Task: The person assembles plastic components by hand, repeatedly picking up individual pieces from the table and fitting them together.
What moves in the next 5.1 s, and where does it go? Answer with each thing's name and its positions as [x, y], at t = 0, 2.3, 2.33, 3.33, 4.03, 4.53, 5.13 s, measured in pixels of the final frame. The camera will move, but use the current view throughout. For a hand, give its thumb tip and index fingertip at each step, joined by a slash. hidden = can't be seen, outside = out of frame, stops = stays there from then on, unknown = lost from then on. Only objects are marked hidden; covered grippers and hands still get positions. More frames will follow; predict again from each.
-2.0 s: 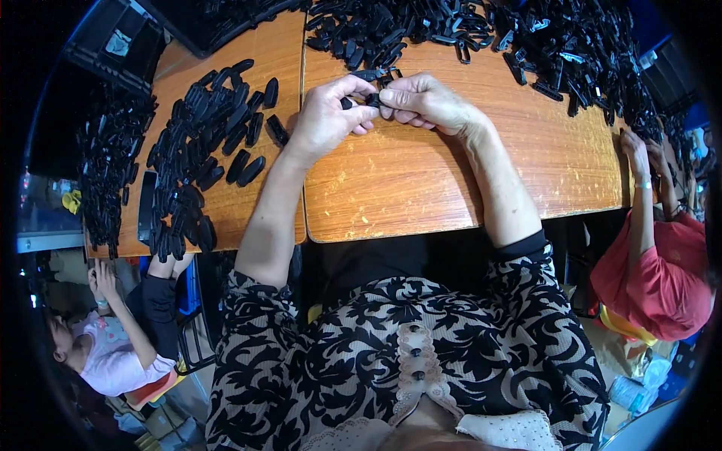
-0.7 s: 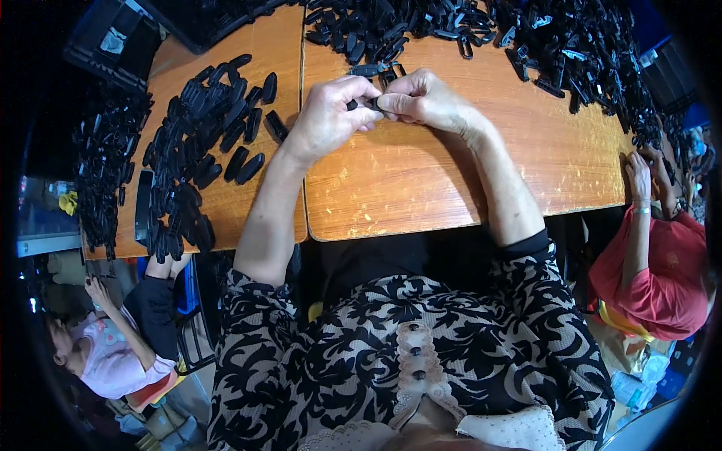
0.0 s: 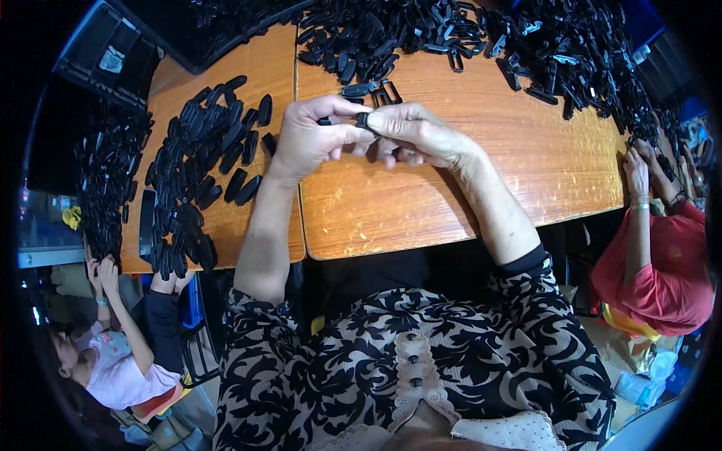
black plastic clip shell: [347, 120] [353, 117] [354, 116] [259, 103] [280, 115] stops
glossy black plastic shell: [357, 90] [357, 90] [357, 90] [357, 90] [354, 100] [367, 116] [369, 111]
left hand: [366, 131]/[368, 113] [370, 128]/[373, 111] [370, 128]/[373, 110] [264, 102]/[256, 91] [362, 110]/[359, 90] [370, 127]/[374, 109] [371, 123]/[375, 99]
right hand: [369, 115]/[360, 135] [366, 110]/[379, 125] [365, 109]/[377, 125] [407, 84]/[399, 69] [382, 91]/[381, 105] [374, 108]/[377, 121] [373, 108]/[371, 122]

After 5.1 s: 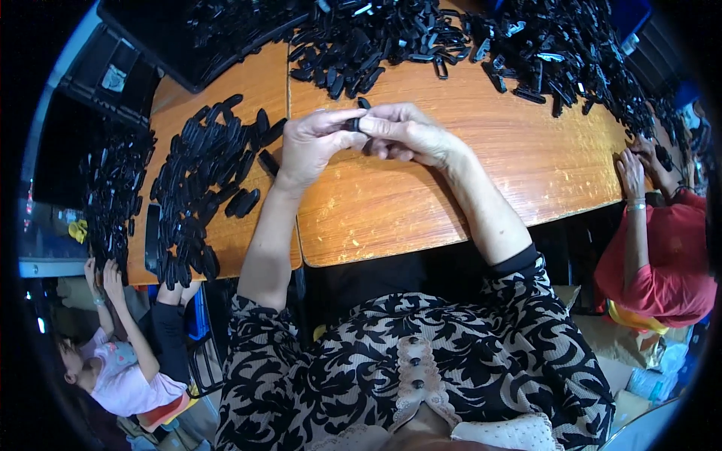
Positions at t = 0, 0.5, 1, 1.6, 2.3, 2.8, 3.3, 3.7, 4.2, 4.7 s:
glossy black plastic shell: [353, 124] [323, 106] hidden hidden hidden hidden hidden hidden hidden hidden
black plastic clip shell: hidden hidden hidden [334, 120] [355, 127] [351, 127] [302, 115] hidden hidden hidden
black plastic clip shell: hidden hidden hidden [333, 90] [328, 96] [328, 96] [328, 96] [333, 96] [359, 118] [356, 126]
left hand: [359, 135]/[362, 112] [324, 96]/[328, 81] [315, 104]/[341, 82] [328, 128]/[339, 113] [365, 141]/[365, 124] [358, 139]/[360, 119] [304, 82]/[309, 83] [338, 101]/[330, 85] [364, 134]/[361, 114] [366, 139]/[367, 120]
right hand: [358, 121]/[359, 135] [435, 79]/[429, 59] [400, 102]/[382, 86] [396, 101]/[392, 96] [359, 121]/[365, 135] [356, 125]/[363, 140] [378, 114]/[362, 104] [364, 115]/[363, 107] [367, 108]/[369, 122] [364, 123]/[377, 137]

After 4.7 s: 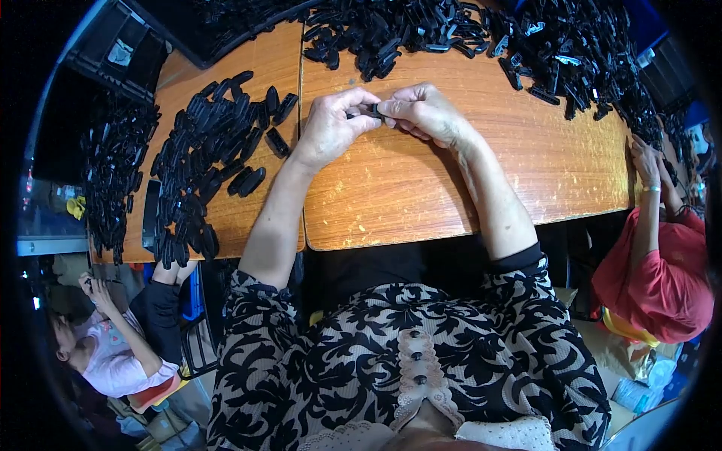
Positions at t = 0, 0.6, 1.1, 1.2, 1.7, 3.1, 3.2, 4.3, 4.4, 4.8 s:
black plastic clip shell: [370, 110] [376, 110] [380, 108] [377, 104] [276, 96] hidden hidden hidden hidden hidden
black plastic clip shell: hidden hidden hidden hidden hidden [365, 106] [366, 105] [377, 112] [389, 117] [382, 107]
left hand: [379, 124]/[381, 106] [381, 125]/[381, 107] [383, 118]/[388, 98] [384, 114]/[388, 96] [288, 102]/[280, 91] [371, 121]/[370, 100] [372, 121]/[371, 100] [380, 122]/[383, 100] [385, 124]/[388, 102] [373, 105]/[383, 90]
right hand: [379, 108]/[392, 123] [384, 105]/[394, 119] [388, 103]/[378, 117] [384, 100]/[377, 118] [397, 81]/[386, 65] [371, 100]/[378, 112] [373, 100]/[379, 113] [386, 105]/[376, 114] [390, 107]/[380, 116] [378, 89]/[369, 111]

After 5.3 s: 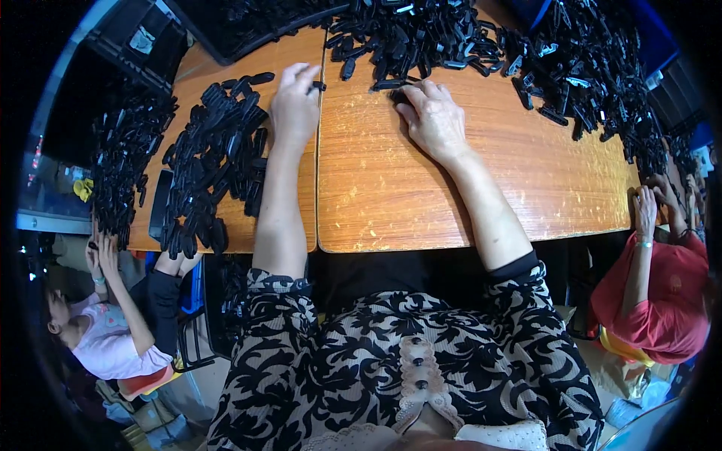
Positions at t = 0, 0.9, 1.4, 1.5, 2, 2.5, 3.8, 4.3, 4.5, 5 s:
black plastic clip shell: [315, 87] [364, 111] [377, 117] [376, 119] [382, 124] [379, 104] hidden hidden hidden hidden
black plastic clip shell: [399, 98] [396, 113] [396, 113] [396, 113] [396, 113] hidden [356, 101] [364, 109] stops
black plastic loop frame: [419, 88] [421, 97] [396, 113] [394, 115] hidden hidden hidden hidden hidden hidden
black plastic loop frame: [389, 85] [389, 85] [389, 85] [389, 85] [389, 85] [389, 85] [392, 80] [383, 105] [383, 110] hidden
left hand: [315, 83]/[310, 70] [383, 123]/[378, 111] [391, 131]/[393, 115] [391, 133]/[394, 116] [396, 135]/[401, 118] [394, 112]/[400, 100] [374, 108]/[368, 95] [384, 117]/[380, 104] stops
right hand: [403, 105]/[408, 95] [423, 101]/[427, 96] [397, 105]/[398, 120] [395, 110]/[397, 123] [392, 121]/[402, 134] [398, 97]/[395, 124] [405, 104]/[387, 88] [382, 101]/[385, 111] [384, 106]/[392, 116] [382, 105]/[389, 117]

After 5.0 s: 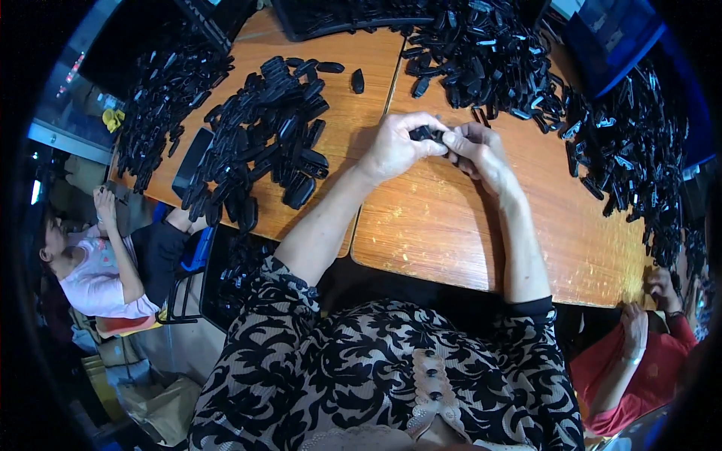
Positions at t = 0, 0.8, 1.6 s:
black plastic clip shell: [426, 134] [286, 118] hidden
left hand: [445, 148]/[448, 134] [297, 113]/[287, 106] [453, 125]/[448, 112]
right hand: [447, 134]/[449, 146] [477, 119]/[484, 113] [472, 121]/[466, 129]

